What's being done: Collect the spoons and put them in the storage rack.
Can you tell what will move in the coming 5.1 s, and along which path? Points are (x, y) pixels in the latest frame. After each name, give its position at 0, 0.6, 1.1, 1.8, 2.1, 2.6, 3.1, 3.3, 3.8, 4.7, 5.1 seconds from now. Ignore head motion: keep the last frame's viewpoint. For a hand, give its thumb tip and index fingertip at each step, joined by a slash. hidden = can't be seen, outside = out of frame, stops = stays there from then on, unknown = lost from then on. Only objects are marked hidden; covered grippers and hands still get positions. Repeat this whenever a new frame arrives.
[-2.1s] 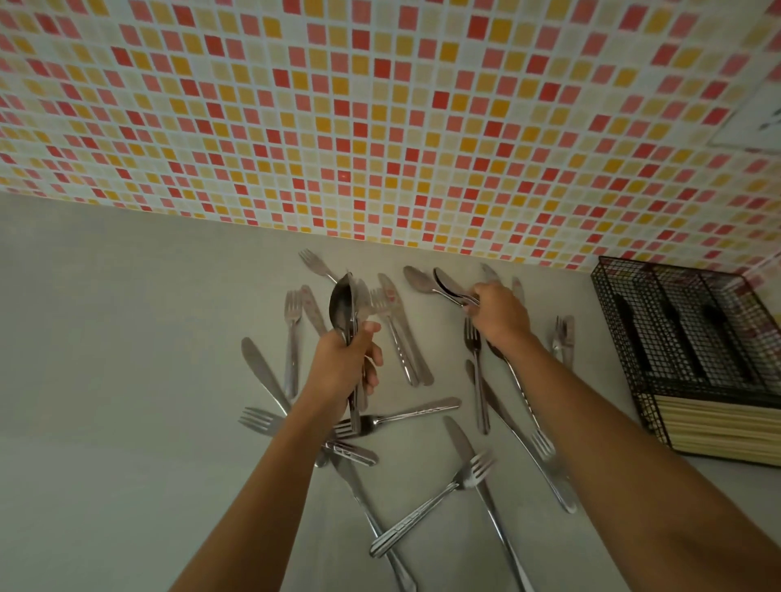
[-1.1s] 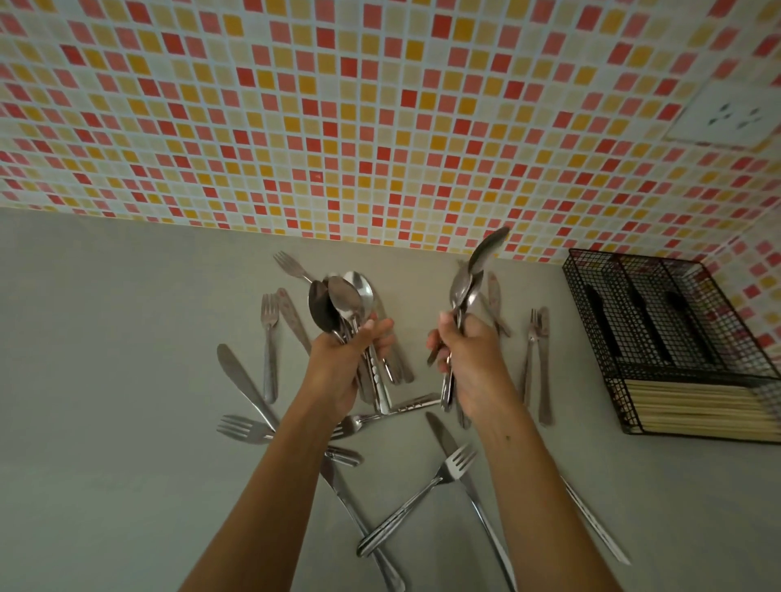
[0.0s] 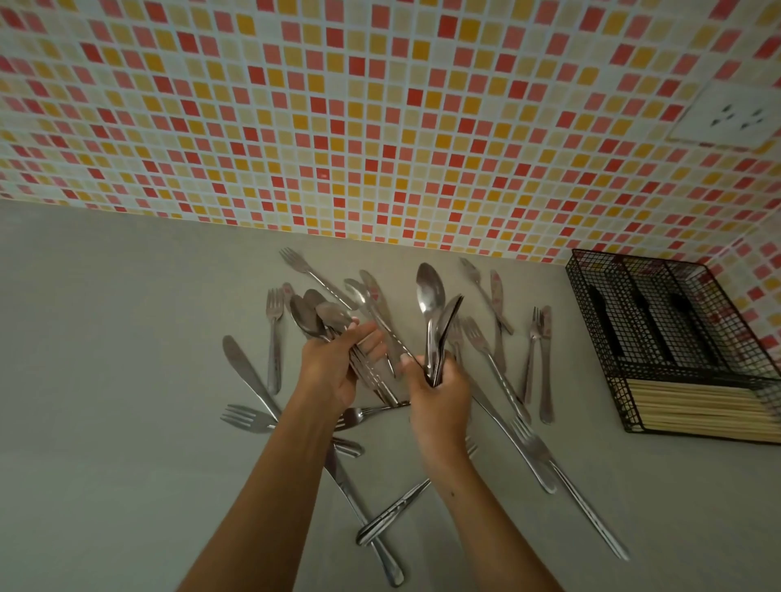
bunch of steel spoons: (344, 342) (340, 336) (333, 333) (333, 331) (335, 338) (340, 328) (335, 323) (338, 322) (339, 333) (317, 329) (304, 332)
bunch of steel spoons: (434, 342) (404, 365) (405, 354) (413, 348) (444, 352) (405, 361) (395, 363) (396, 362) (413, 357) (385, 370) (380, 368)
left hand: (363, 326)/(369, 323) (356, 321)/(365, 321) (342, 313)/(352, 317) (337, 310)/(355, 309) (346, 314)/(365, 305) (341, 307)/(368, 291) (337, 304)/(358, 316) (337, 305)/(357, 315) (333, 300)/(364, 300) (310, 290)/(333, 323) (303, 289)/(327, 311)
right hand: (405, 356)/(409, 365) (386, 371)/(395, 393) (392, 373)/(383, 364) (395, 368)/(386, 376) (420, 352)/(412, 366) (380, 366)/(373, 368) (366, 374)/(364, 379) (365, 375)/(367, 382) (386, 368)/(392, 379) (353, 379)/(359, 391) (355, 374)/(359, 394)

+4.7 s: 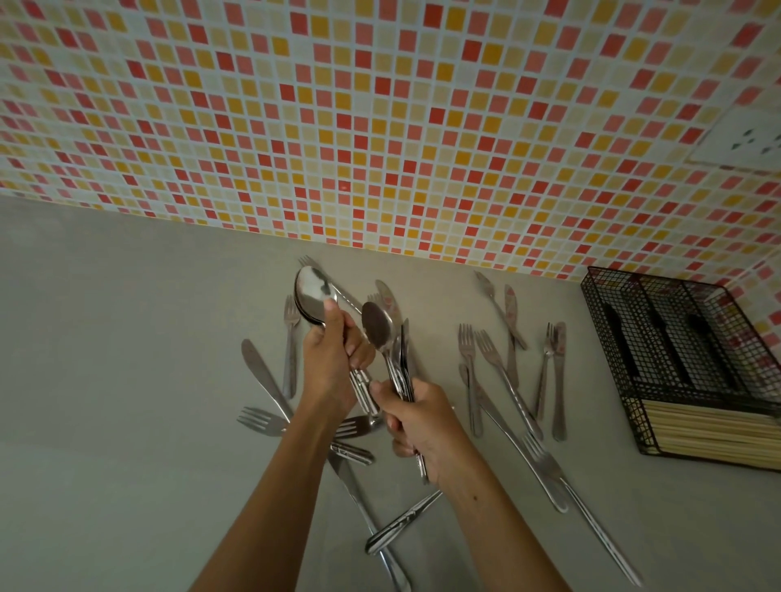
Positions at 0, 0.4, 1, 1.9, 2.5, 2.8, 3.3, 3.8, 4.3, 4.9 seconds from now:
bunch of steel spoons: (336, 336) (323, 338) (316, 348) (355, 369) (371, 367) (371, 368) (370, 367) (378, 369) stops
bunch of steel spoons: (400, 378) (395, 377) (398, 383) (438, 367) (409, 366) (412, 360) (426, 327) (390, 357) hidden hidden
left hand: (330, 298)/(351, 330) (323, 297)/(345, 319) (304, 298)/(322, 329) (313, 316)/(328, 315) (313, 308)/(346, 302) (320, 313)/(342, 317) (308, 322)/(330, 328) (333, 316)/(363, 319) (330, 316)/(362, 317) (322, 313)/(353, 315)
right hand: (368, 386)/(374, 398) (371, 381)/(374, 401) (370, 381)/(364, 392) (423, 368)/(414, 367) (389, 372)/(393, 380) (395, 363)/(401, 378) (423, 329)/(436, 330) (405, 358)/(389, 348) (399, 364)/(403, 359) (395, 372)/(389, 361)

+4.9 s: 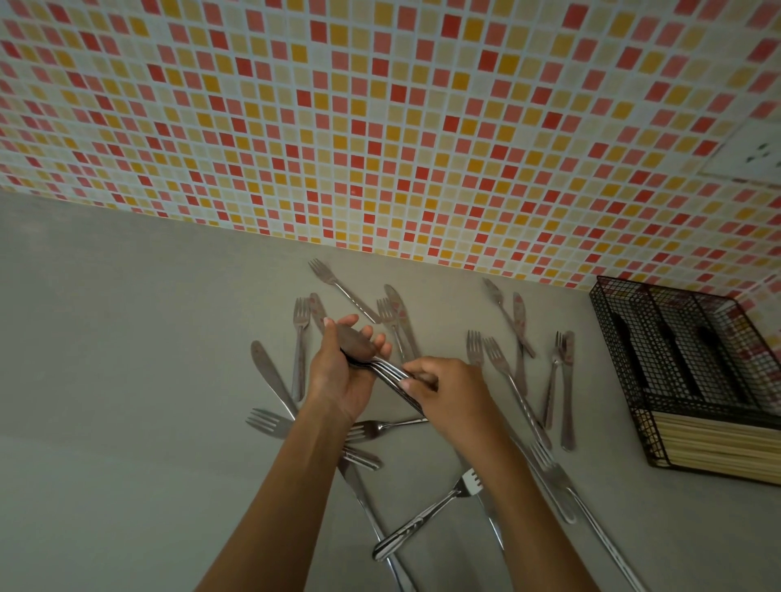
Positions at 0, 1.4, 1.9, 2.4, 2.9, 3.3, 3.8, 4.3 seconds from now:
bunch of steel spoons: (388, 370) (648, 390) (777, 365) (742, 354) (724, 357) (733, 359) stops
left hand: (334, 316)/(364, 319) (607, 302)/(630, 306) (675, 333)/(650, 316) (661, 346)/(630, 314) (657, 353)/(623, 318) (659, 352)/(626, 319) (664, 342)/(627, 312) (482, 458)/(476, 434)
right hand: (405, 378)/(399, 366) (686, 442)/(664, 407) outside/(780, 400) (757, 377)/(754, 384) (739, 383)/(734, 382) (741, 385)/(760, 390) outside/(769, 356) (629, 462)/(623, 451)

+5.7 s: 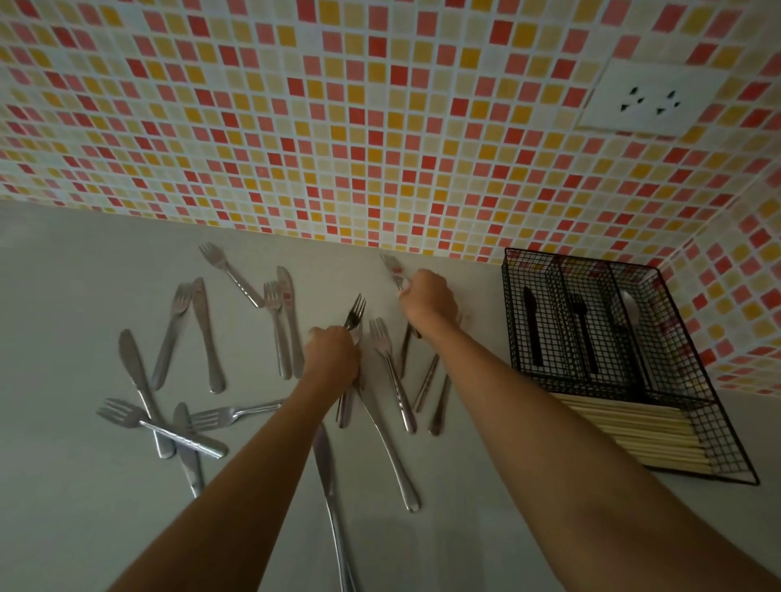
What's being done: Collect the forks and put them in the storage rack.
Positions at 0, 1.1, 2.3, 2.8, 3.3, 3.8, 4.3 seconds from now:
bunch of steel forks: (345, 332) (387, 360) (157, 437) (103, 429) (103, 421) (88, 380) (130, 314)
bunch of steel forks: (412, 299) (469, 360) (322, 369) (237, 375) (237, 394) (261, 320) (272, 289)
steel fork: (162, 428) (162, 428) (162, 428) (186, 427) (186, 439) hidden hidden
left hand: (354, 338)/(338, 340) (392, 366)/(386, 369) (182, 427)/(194, 436) (136, 413)/(121, 440) (130, 429)/(128, 442) (82, 388)/(88, 391) (136, 338)/(138, 332)
right hand: (410, 289)/(414, 284) (460, 345)/(453, 358) (293, 359)/(319, 364) (257, 383)/(261, 388) (258, 413)/(263, 401) (264, 326)/(269, 346) (272, 301)/(291, 301)

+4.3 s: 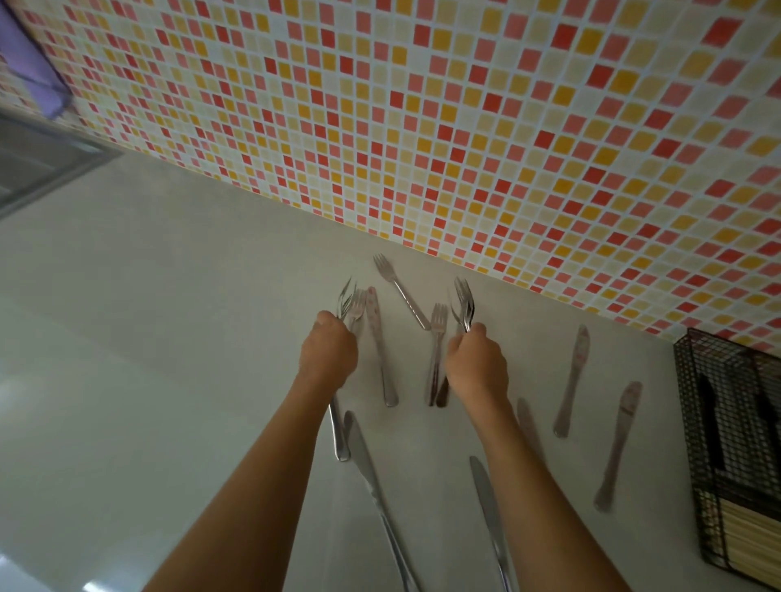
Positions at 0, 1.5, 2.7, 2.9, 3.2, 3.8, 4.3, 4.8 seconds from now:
bunch of steel forks: (340, 317) (323, 284) (381, 354) (381, 353) (388, 353) (389, 347) (385, 349) (384, 353)
bunch of steel forks: (466, 323) (397, 282) (469, 384) (454, 392) (448, 392) (463, 391) (465, 392) (453, 388)
steel fork: (355, 317) (332, 283) hidden hidden hidden hidden hidden hidden
steel fork: (402, 292) (403, 275) hidden hidden hidden hidden hidden hidden
left hand: (334, 337)/(332, 331) (334, 292)/(340, 294) (398, 347)/(408, 341) (398, 347)/(412, 343) (405, 347)/(420, 345) (396, 338)/(411, 340) (394, 342)/(410, 343) (391, 338)/(405, 343)
right hand: (461, 333)/(471, 335) (399, 293)/(412, 282) (432, 379)/(436, 395) (417, 396)/(423, 395) (414, 401)/(419, 399) (429, 400)/(435, 401) (435, 387)/(437, 404) (428, 392)/(429, 394)

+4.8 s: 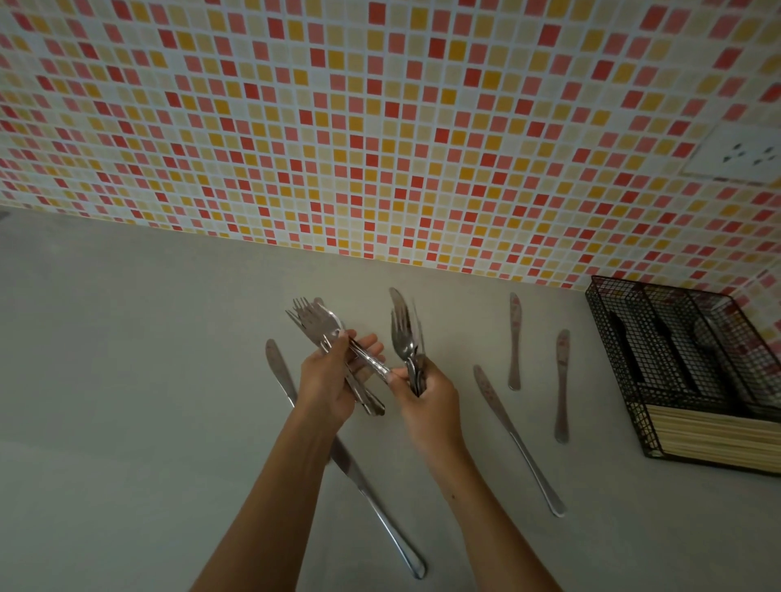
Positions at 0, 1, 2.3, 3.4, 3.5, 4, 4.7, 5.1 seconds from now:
bunch of steel forks: (412, 364) (408, 366) (400, 367) (412, 372) (414, 372) (431, 387) (426, 380) (406, 388)
left hand: (346, 334)/(360, 336) (351, 334)/(366, 338) (325, 331)/(362, 327) (336, 327)/(344, 332) (337, 329)/(345, 335) (343, 333)/(353, 337) (340, 337)/(351, 340) (324, 335)/(332, 344)
right hand: (391, 374)/(392, 375) (396, 375)/(399, 385) (389, 373)/(393, 379) (388, 383)/(392, 381) (391, 381)/(394, 378) (398, 379)/(400, 381) (396, 381)/(401, 384) (376, 396)/(383, 388)

